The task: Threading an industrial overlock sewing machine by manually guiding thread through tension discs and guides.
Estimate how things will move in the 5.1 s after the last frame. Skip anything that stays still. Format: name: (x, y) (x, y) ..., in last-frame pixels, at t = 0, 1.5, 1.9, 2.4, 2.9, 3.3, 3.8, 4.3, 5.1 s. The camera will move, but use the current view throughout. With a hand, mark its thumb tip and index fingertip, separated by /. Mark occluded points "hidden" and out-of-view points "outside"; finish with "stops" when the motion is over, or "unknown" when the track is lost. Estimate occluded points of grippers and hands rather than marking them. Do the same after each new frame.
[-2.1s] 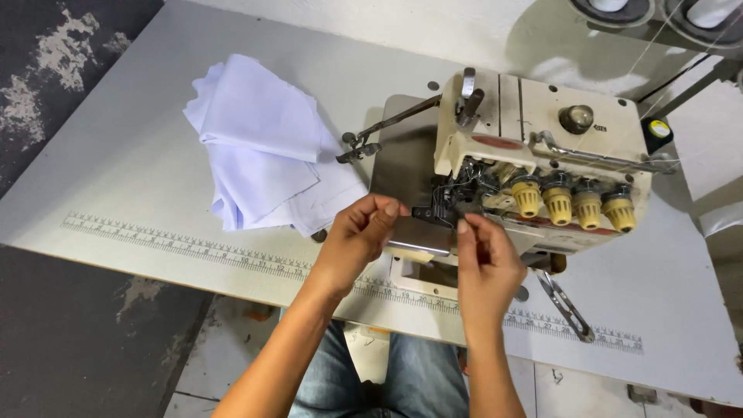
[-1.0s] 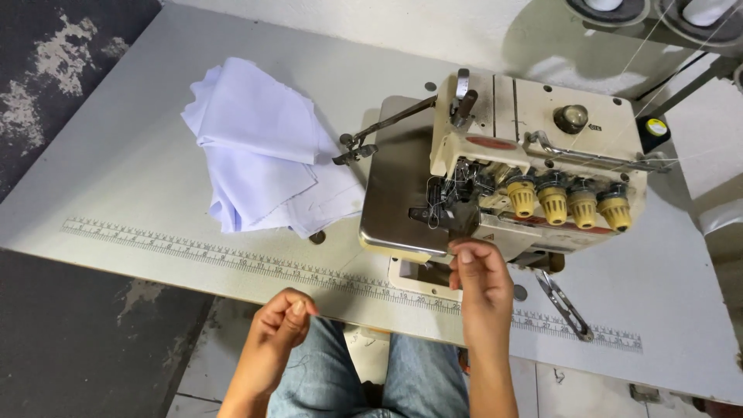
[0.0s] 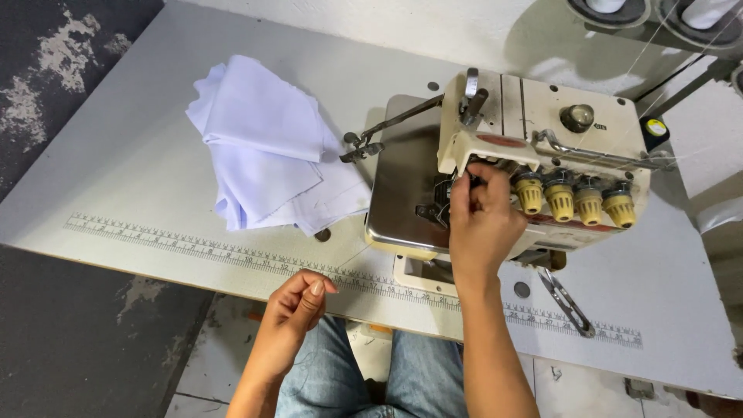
metal thread snips: (567, 304) (567, 304) (567, 304) (567, 304) (567, 304) (567, 304) (571, 303) (575, 301) (489, 215)
white sewing thread: (377, 245) (381, 232) (386, 230) (395, 260) (386, 253) (378, 242) (398, 230) (454, 200) (452, 187)
left hand: (320, 284)/(334, 296) (279, 280)/(283, 282) (279, 268)/(285, 274) (330, 300)/(342, 314) (311, 300)/(325, 311) (298, 285)/(315, 295) (304, 276)/(322, 286) (441, 212)/(422, 189) (436, 187)/(435, 188)
right hand: (467, 177)/(472, 175) (472, 172)/(472, 171) (473, 189)/(474, 181) (446, 193)/(442, 185) (447, 202)/(453, 181) (454, 200)/(462, 172) (533, 289)/(544, 269) (579, 313)/(574, 301) (491, 207)/(485, 208)

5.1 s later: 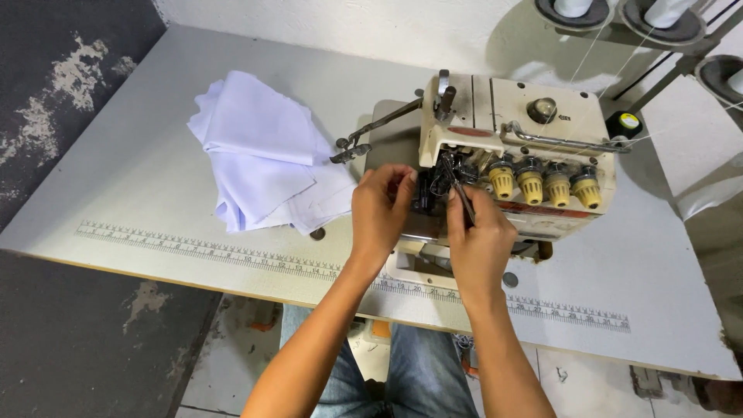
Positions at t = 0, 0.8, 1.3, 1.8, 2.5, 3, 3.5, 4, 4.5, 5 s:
metal thread snips: (461, 197) (468, 212) (468, 224) (466, 212) (454, 219) (459, 190) (456, 201) (448, 204) (469, 228) (435, 276)
white sewing thread: (427, 174) (436, 182) (429, 187) (414, 188) (427, 175) (433, 170) (433, 174) (433, 175) (421, 218) (426, 228)
left hand: (412, 175)/(413, 176) (419, 212)/(423, 214) (392, 242)/(396, 246) (383, 218)/(386, 223) (419, 191)/(419, 192) (420, 181)/(420, 183) (419, 182)/(420, 184) (421, 193)/(423, 194) (370, 344)/(364, 353) (371, 371)/(383, 368)
right hand: (462, 190)/(458, 192) (460, 209)/(456, 207) (466, 229)/(462, 226) (465, 216)/(462, 211) (453, 216)/(455, 217) (457, 183)/(457, 178) (462, 184)/(460, 184) (454, 217)/(453, 212) (460, 239)/(453, 245) (411, 279)/(408, 279)

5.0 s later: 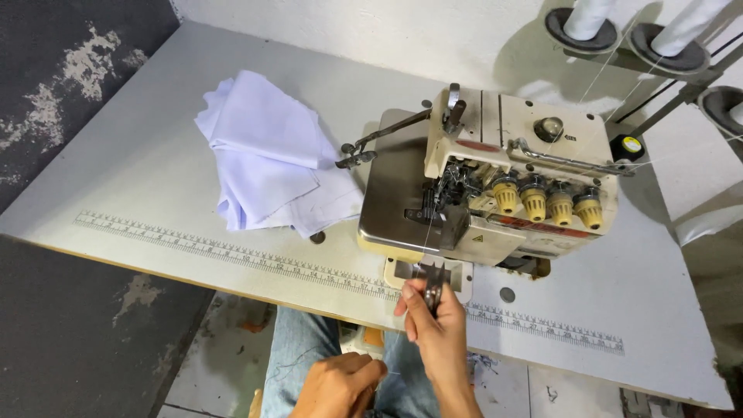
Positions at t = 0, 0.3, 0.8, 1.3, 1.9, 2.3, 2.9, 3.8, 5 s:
metal thread snips: (434, 287) (446, 321) (462, 324) (477, 318) (554, 342) (596, 302) (511, 318) (560, 312) (560, 312)
white sewing thread: (427, 238) (433, 249) (427, 279) (435, 251) (459, 223) (447, 233) (447, 238) (421, 232) (407, 214)
left hand: (363, 380)/(376, 377) (379, 283)/(385, 262) (427, 256)/(424, 252) (432, 206)/(432, 200) (488, 298)/(493, 302) (455, 278)/(458, 290) (482, 286)/(477, 296) (437, 284)/(437, 283) (402, 238)/(405, 241)
right hand: (409, 288)/(406, 288) (420, 315)/(422, 315) (437, 318)/(438, 321) (449, 312)/(449, 315) (522, 327)/(520, 332) (572, 304)/(590, 296) (494, 318)/(501, 310) (622, 247)/(631, 241) (429, 223)/(424, 197)

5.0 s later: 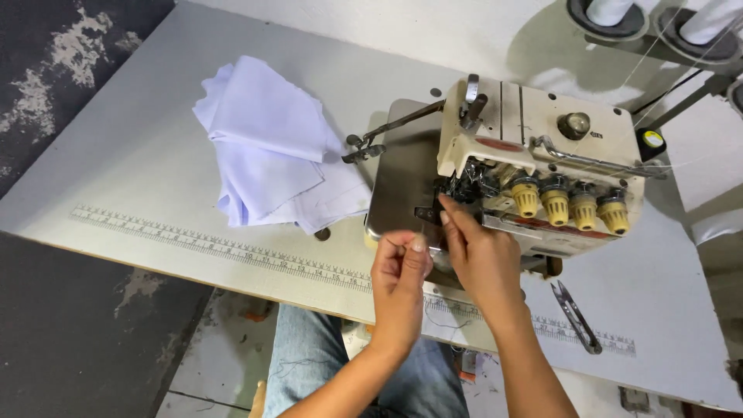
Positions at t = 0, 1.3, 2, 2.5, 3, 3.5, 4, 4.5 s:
white sewing thread: (426, 217) (447, 219) (448, 222) (440, 234) (447, 258) (428, 281) (439, 261) (454, 267)
left hand: (420, 242)/(423, 245) (443, 256)/(444, 262) (452, 267)/(452, 276) (429, 307)/(429, 314) (443, 359)/(444, 361) (418, 303)/(417, 307) (389, 347)/(387, 355) (375, 289)/(376, 295)
right hand: (446, 224)/(442, 197) (690, 177)/(685, 170) (683, 213)/(678, 207) unknown

